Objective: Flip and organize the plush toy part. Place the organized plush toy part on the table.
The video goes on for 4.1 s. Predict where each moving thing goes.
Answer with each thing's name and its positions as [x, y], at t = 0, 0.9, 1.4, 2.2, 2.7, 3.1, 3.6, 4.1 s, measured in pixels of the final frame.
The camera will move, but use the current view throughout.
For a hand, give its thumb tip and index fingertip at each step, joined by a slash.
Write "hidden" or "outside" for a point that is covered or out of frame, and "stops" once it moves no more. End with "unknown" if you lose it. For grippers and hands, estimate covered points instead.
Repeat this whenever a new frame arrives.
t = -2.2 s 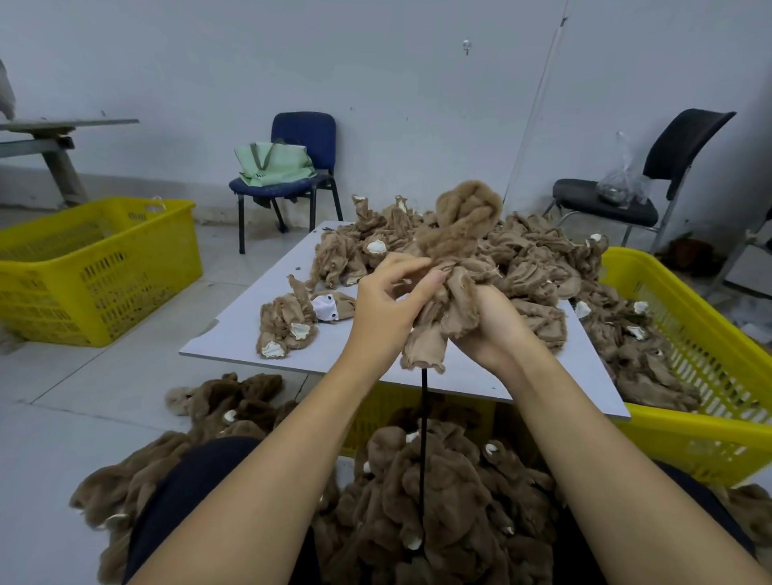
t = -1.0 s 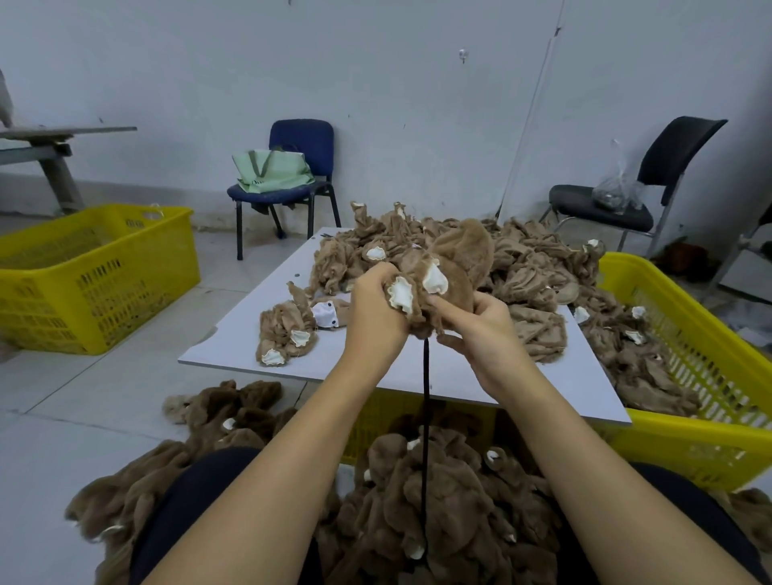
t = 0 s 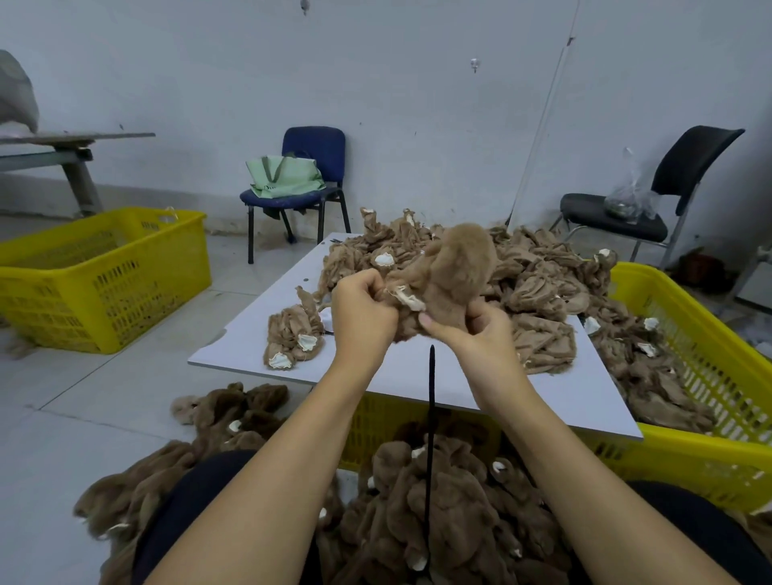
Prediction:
brown plush toy skin with white paws: [442, 280] [439, 283] [471, 295] [474, 289] [475, 312] [478, 339] [454, 353] [445, 350]
left hand: [380, 314]/[379, 312] [395, 316]/[397, 313] [450, 332]/[439, 312] [439, 324]/[432, 300] [415, 325]/[428, 316] [414, 361]/[425, 369] [466, 420]/[475, 432] [451, 375]/[439, 338]
right hand: [425, 315]/[428, 299] [429, 316]/[443, 320] [457, 313]/[451, 311] [472, 326]/[477, 298] [458, 323]/[466, 303] [462, 341]/[468, 329] [459, 328]/[464, 345] [455, 373]/[455, 352]

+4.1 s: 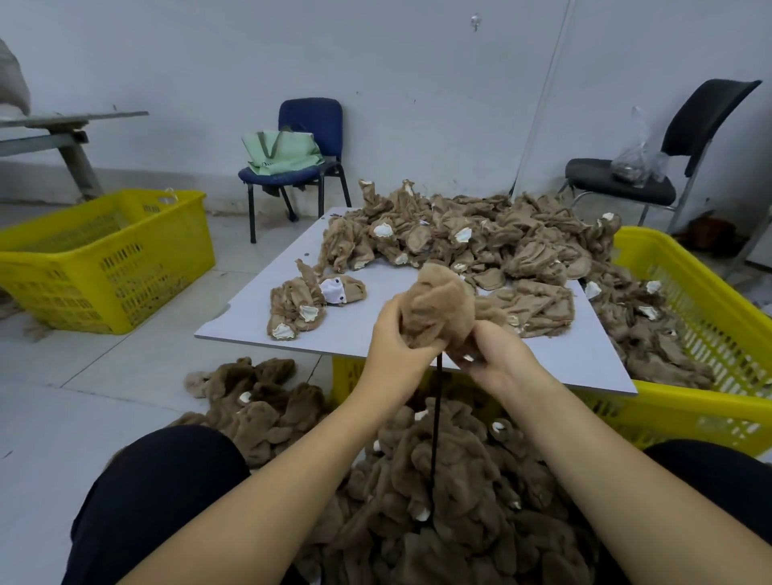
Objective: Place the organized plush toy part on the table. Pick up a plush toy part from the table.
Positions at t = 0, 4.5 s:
left hand: [445, 335]/[433, 299] [452, 309]/[433, 318]
right hand: [451, 334]/[451, 314] [434, 377]/[429, 379]

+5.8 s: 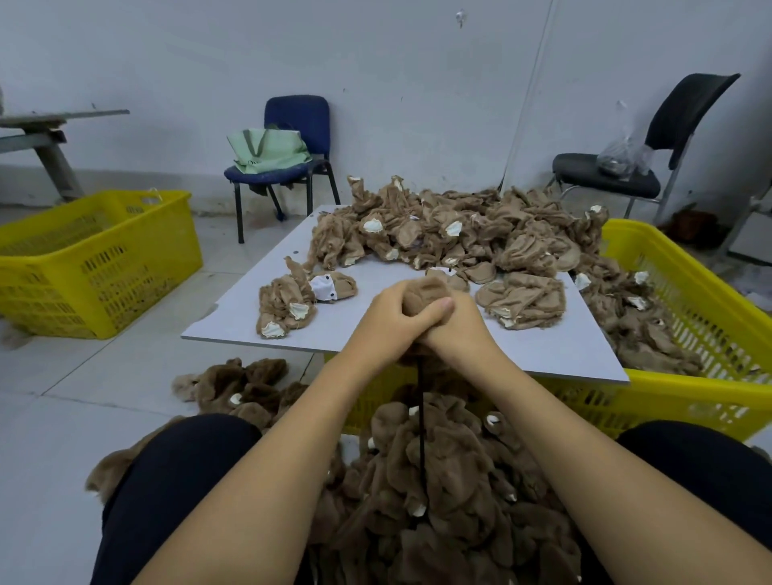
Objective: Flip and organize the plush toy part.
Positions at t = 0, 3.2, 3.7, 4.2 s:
brown plush toy skin with white paws: [426, 298] [428, 326] [431, 305] [424, 302]
left hand: [454, 300]/[445, 295] [428, 284]/[439, 318] [449, 317]/[445, 309] [431, 306]/[438, 312]
right hand: [406, 318]/[407, 320] [407, 345]/[405, 349] [417, 354]/[411, 337] [387, 311]/[403, 288]

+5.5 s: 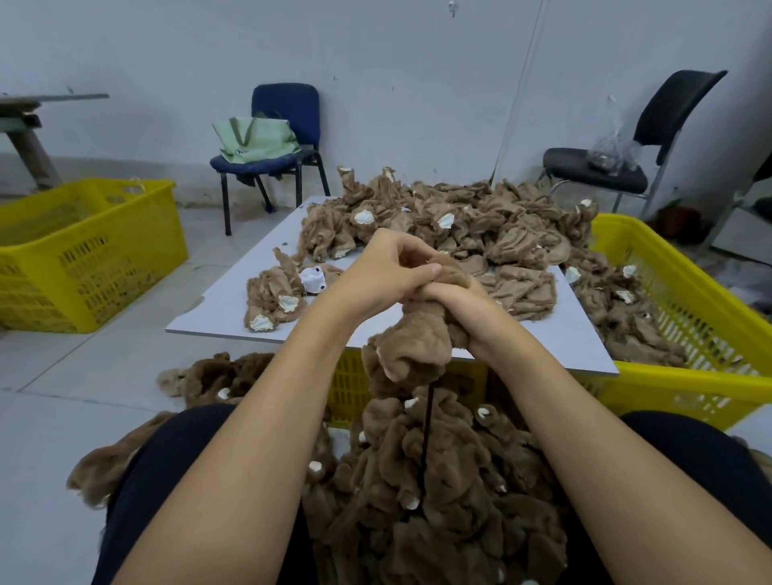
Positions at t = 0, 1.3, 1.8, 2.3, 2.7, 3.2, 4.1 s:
brown plush toy skin with white paws: [420, 334] [440, 307] [429, 304] [412, 304] [398, 356] [420, 315] [413, 306]
left hand: [436, 267]/[444, 268] [456, 306]/[462, 292] [454, 307]/[443, 313] [440, 304]/[436, 300] [448, 307]/[422, 293] [441, 330]/[438, 338] [434, 335]/[422, 321]
right hand: [408, 294]/[407, 275] [420, 319]/[418, 309] [436, 300]/[431, 295] unknown

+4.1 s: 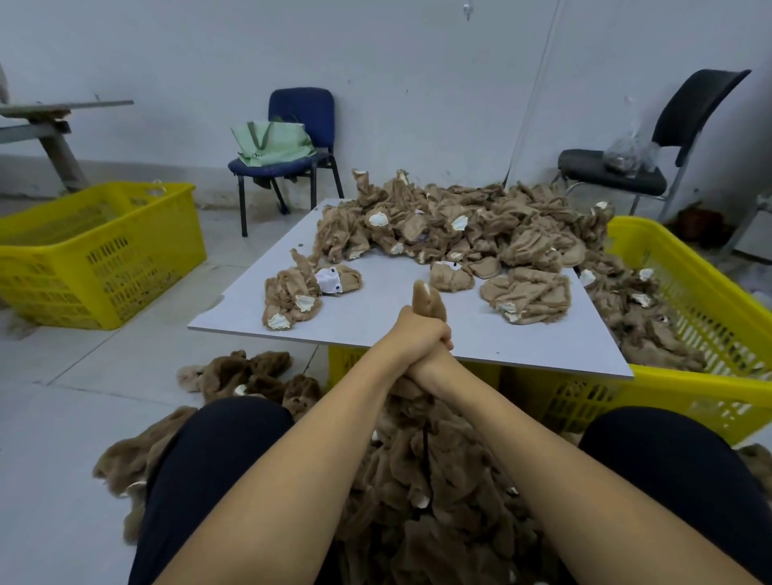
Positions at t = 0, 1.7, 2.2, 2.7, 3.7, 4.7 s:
brown plush toy skin with white paws: [427, 306] [436, 305] [432, 333] [461, 301] [436, 341] [441, 321]
left hand: [447, 335]/[435, 321] [465, 298]/[443, 312] [450, 370]/[436, 309] [467, 329]/[463, 303] [451, 271]/[419, 305] [442, 314]/[452, 282]
right hand: [421, 366]/[425, 349] [408, 363]/[410, 342] [427, 351]/[418, 320] [468, 301]/[441, 293] [434, 340]/[426, 334] [435, 327]/[451, 324]

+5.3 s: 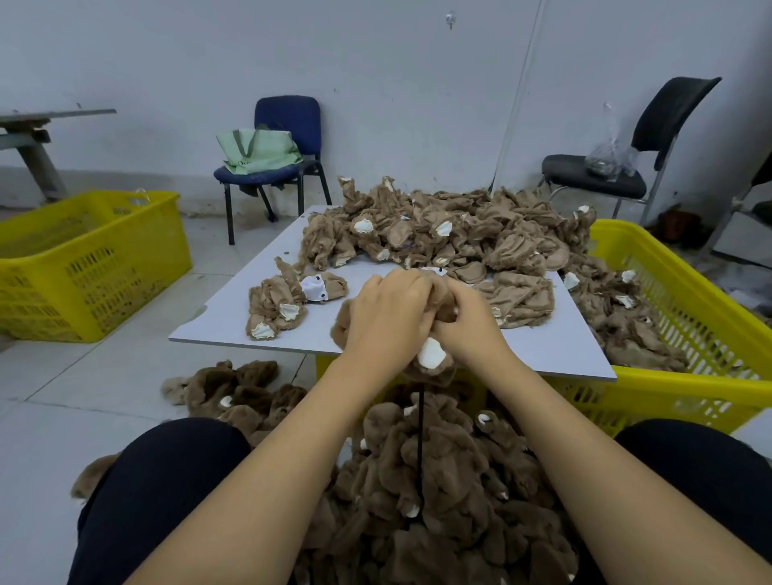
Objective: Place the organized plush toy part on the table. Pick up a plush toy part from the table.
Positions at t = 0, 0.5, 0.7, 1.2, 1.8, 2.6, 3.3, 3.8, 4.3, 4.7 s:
brown plush toy skin with white paws: [432, 328] [416, 335] [413, 336] [416, 356] [410, 349] [412, 330] [416, 330] [413, 337] [420, 344] [431, 343]
left hand: [422, 307]/[422, 305] [443, 296]/[416, 317] [444, 275]/[415, 296] [431, 309]/[420, 323] [444, 316]/[410, 312] [412, 310]/[404, 285] [420, 298]/[419, 297] [409, 286]/[410, 307] [398, 309]/[402, 321] [409, 285]/[412, 301]
right hand: [430, 320]/[431, 312] [415, 340]/[411, 317] [410, 328]/[411, 324] [424, 355]/[426, 355] [425, 344]/[421, 347] [422, 320]/[413, 300] [424, 306]/[407, 296] [418, 304]/[401, 299] [419, 296]/[400, 316] [418, 287]/[419, 323]

